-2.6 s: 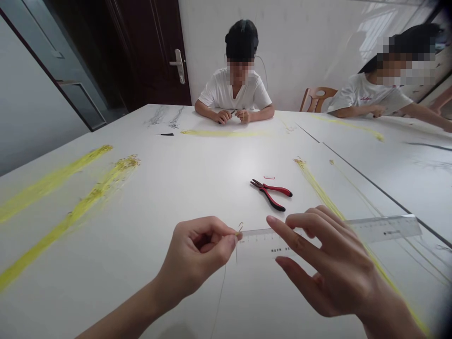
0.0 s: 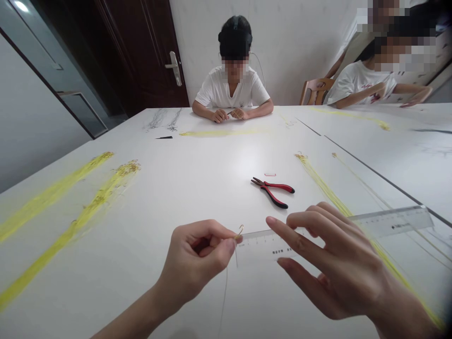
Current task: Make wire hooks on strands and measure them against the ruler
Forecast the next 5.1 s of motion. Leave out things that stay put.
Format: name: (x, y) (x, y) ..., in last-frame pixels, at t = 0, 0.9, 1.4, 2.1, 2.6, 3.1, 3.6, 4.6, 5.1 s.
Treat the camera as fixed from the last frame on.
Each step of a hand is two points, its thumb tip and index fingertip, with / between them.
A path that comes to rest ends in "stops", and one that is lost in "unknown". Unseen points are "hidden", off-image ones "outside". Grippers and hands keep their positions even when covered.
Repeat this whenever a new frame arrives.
clear plastic ruler: (332, 237) (332, 237) (333, 237) (333, 237) (332, 238) (332, 237) (332, 237) (331, 238) (361, 239)
yellow strand with wire hook: (237, 242) (236, 242) (236, 242) (236, 241) (236, 241) (236, 241) (236, 241) (235, 241) (223, 223)
left hand: (230, 241)/(237, 250) (232, 241)/(237, 251) (233, 242)/(234, 255) (233, 243)/(231, 256) (233, 243)/(232, 257) (232, 243)/(233, 255) (230, 241)/(230, 255) (230, 240)/(232, 256) (220, 220)/(223, 229)
right hand: (286, 253)/(270, 224) (285, 254)/(268, 224) (287, 257)/(270, 226) (287, 255)/(270, 225) (286, 256)/(269, 225) (285, 254)/(268, 224) (286, 255)/(269, 224) (286, 255)/(269, 226) (278, 221)/(273, 195)

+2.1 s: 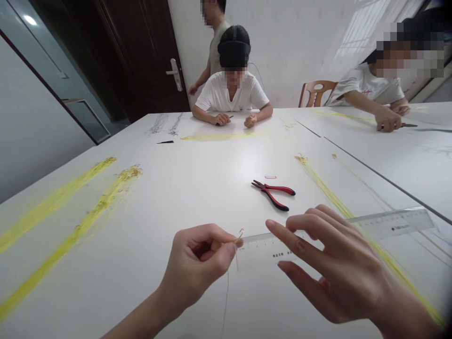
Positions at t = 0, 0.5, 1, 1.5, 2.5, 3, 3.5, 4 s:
clear plastic ruler: (333, 240) (332, 240) (333, 240) (332, 240) (331, 241) (354, 240) (296, 264) (266, 236)
yellow strand with wire hook: (237, 245) (237, 245) (236, 244) (236, 245) (236, 244) (224, 226) (228, 221) (225, 220)
left hand: (234, 247)/(232, 260) (233, 247)/(233, 260) (232, 247)/(234, 258) (230, 245)/(231, 258) (230, 244)/(233, 259) (221, 224)/(224, 233) (226, 220)/(227, 226) (227, 223)/(229, 227)
right hand: (288, 258)/(270, 228) (287, 259)/(269, 229) (285, 257)/(268, 227) (286, 258)/(268, 228) (286, 259)/(269, 229) (278, 224)/(273, 198) (224, 243)/(228, 226) (229, 218)/(227, 218)

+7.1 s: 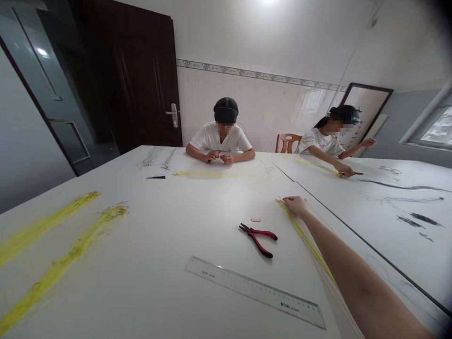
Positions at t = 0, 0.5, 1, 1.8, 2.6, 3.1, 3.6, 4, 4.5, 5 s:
right hand: (282, 198)/(284, 197) (247, 245)/(248, 239) (212, 277)/(215, 267) (214, 270)/(214, 271) (217, 267)/(215, 269) stops

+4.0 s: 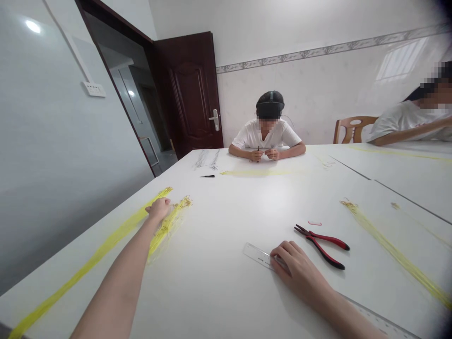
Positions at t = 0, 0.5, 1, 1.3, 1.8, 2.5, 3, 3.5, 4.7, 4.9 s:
yellow strand with wire hook: hidden hidden hidden hidden (147, 198) (119, 183) (106, 227) hidden (318, 257) (315, 244)
right hand: (275, 259)/(274, 261) (276, 259)/(273, 261) (275, 260)/(274, 262) (276, 261)/(274, 263) (273, 264)/(275, 261) (273, 266)/(275, 260) (273, 266)/(273, 258) (275, 267)/(274, 257) (321, 254)/(317, 260) (319, 242)/(310, 239)

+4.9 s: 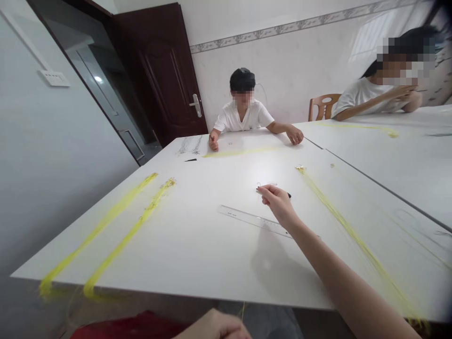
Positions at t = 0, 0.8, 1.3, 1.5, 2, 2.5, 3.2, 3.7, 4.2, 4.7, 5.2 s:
red and black pliers: (287, 195) (287, 195) (287, 195) (287, 195) (287, 195) (287, 195) (287, 195) (287, 195) (287, 195) (272, 194) (259, 211)
yellow strand with wire hook: (258, 191) (237, 210) (241, 201) (239, 203) (236, 208) (239, 205) (239, 206) (239, 207) (237, 206) (230, 203) (227, 203)
left hand: (251, 330)/outside (206, 293)/(212, 290) (241, 202)/(243, 205) (239, 203)/(239, 209) (236, 205)/(237, 207) (238, 207)/(239, 209) (238, 206)/(238, 210) (238, 206)/(239, 212) (237, 205)/(237, 211) (231, 201)/(231, 208) (228, 201)/(226, 210)
right hand: (258, 189)/(256, 190) (238, 206)/(242, 214) (242, 199)/(241, 205) (240, 201)/(239, 209) (238, 210)/(237, 214) (240, 203)/(239, 211) (240, 204)/(241, 211) (242, 206)/(240, 209) (251, 201)/(253, 199) (267, 198)/(273, 192) (250, 213)/(249, 204)

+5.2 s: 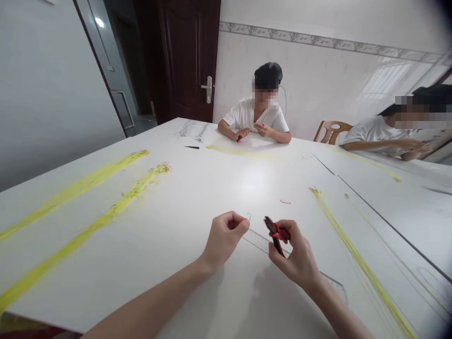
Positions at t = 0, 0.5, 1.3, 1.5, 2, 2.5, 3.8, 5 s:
yellow strand with wire hook: (248, 221) (256, 225) (257, 226) (258, 226) (258, 225) (259, 226) (254, 233) (256, 226)
left hand: (249, 219)/(244, 230) (254, 227)/(247, 238) (255, 229)/(250, 239) (256, 227)/(253, 237) (256, 226)/(253, 237) (259, 226)/(255, 237) (257, 229)/(249, 243) (257, 222)/(254, 233)
right hand: (273, 241)/(274, 229) (277, 242)/(273, 233) (275, 241)/(273, 233) (275, 242)/(273, 234) (274, 242)/(273, 233) (275, 242)/(274, 234) (270, 250)/(267, 245) (267, 252)/(264, 244)

